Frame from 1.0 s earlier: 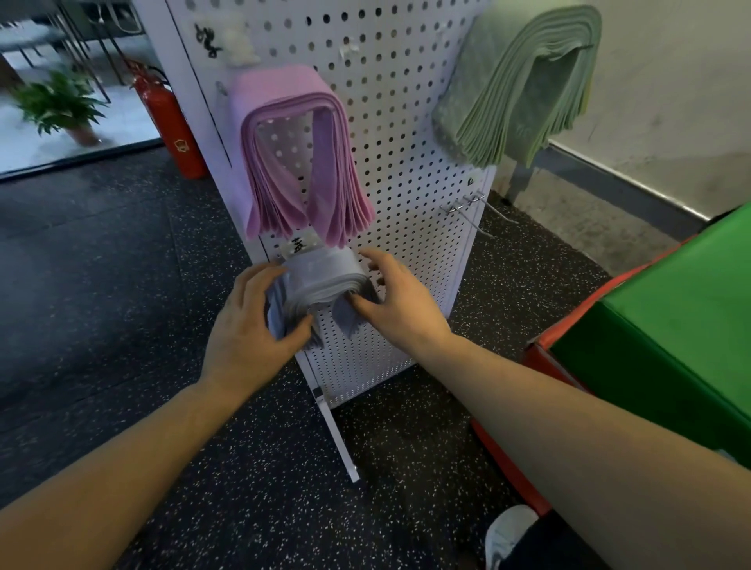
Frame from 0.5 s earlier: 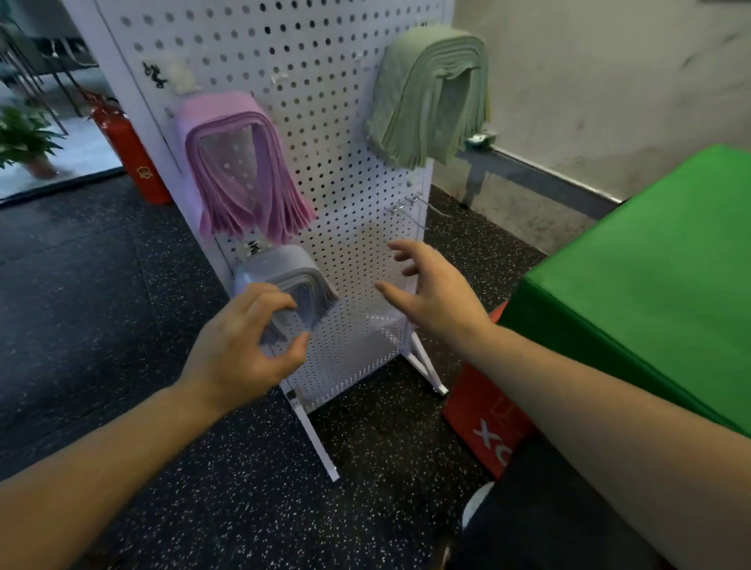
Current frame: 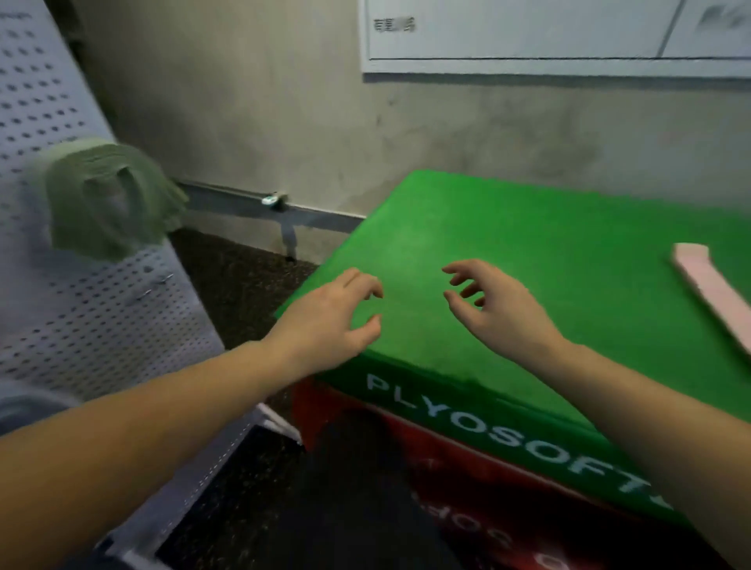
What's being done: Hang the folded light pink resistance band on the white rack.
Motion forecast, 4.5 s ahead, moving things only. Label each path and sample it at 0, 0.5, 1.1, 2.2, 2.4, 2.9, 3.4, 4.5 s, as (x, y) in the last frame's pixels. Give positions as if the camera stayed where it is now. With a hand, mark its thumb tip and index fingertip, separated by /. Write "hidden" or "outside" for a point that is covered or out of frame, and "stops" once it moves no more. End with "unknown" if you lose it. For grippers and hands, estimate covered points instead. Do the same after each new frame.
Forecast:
folded light pink resistance band: (722, 300) (722, 300) (731, 318) (677, 295) (619, 303) (520, 328) (519, 328) (520, 313)
left hand: (381, 317)/(379, 293) (633, 296)/(628, 287) (705, 261)/(688, 240) (610, 253)/(635, 236) (544, 273)/(592, 255) (453, 317)/(482, 298) (486, 320)/(469, 309) (482, 305)/(470, 298)
right hand: (445, 295)/(441, 271) outside outside (741, 341)/outside (698, 335)/(680, 319) (593, 351)/(569, 337) (563, 343)/(564, 325) (554, 327)/(574, 322)

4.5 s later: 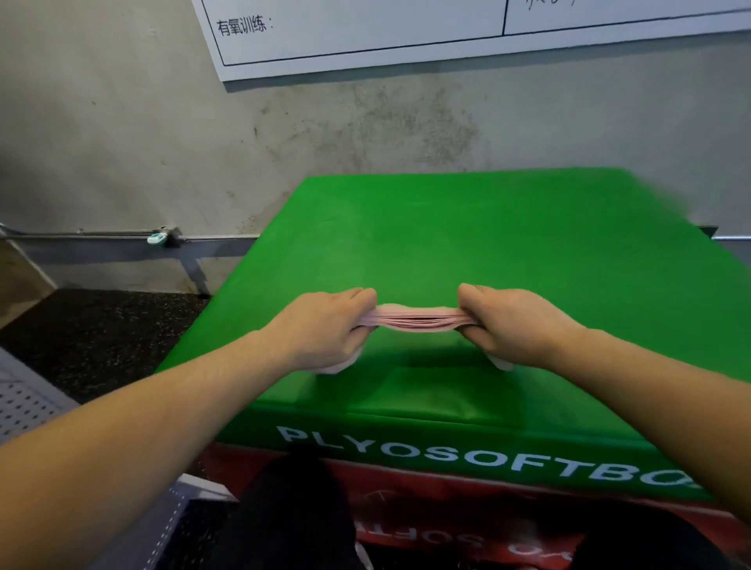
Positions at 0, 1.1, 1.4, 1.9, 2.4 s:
folded light pink resistance band: (418, 319) outside outside outside outside
left hand: (376, 319)/(363, 314) outside outside outside outside
right hand: (455, 324)/(472, 314) (48, 349)/(18, 333) (21, 351)/outside (21, 390)/(30, 385) (27, 389)/(25, 376)

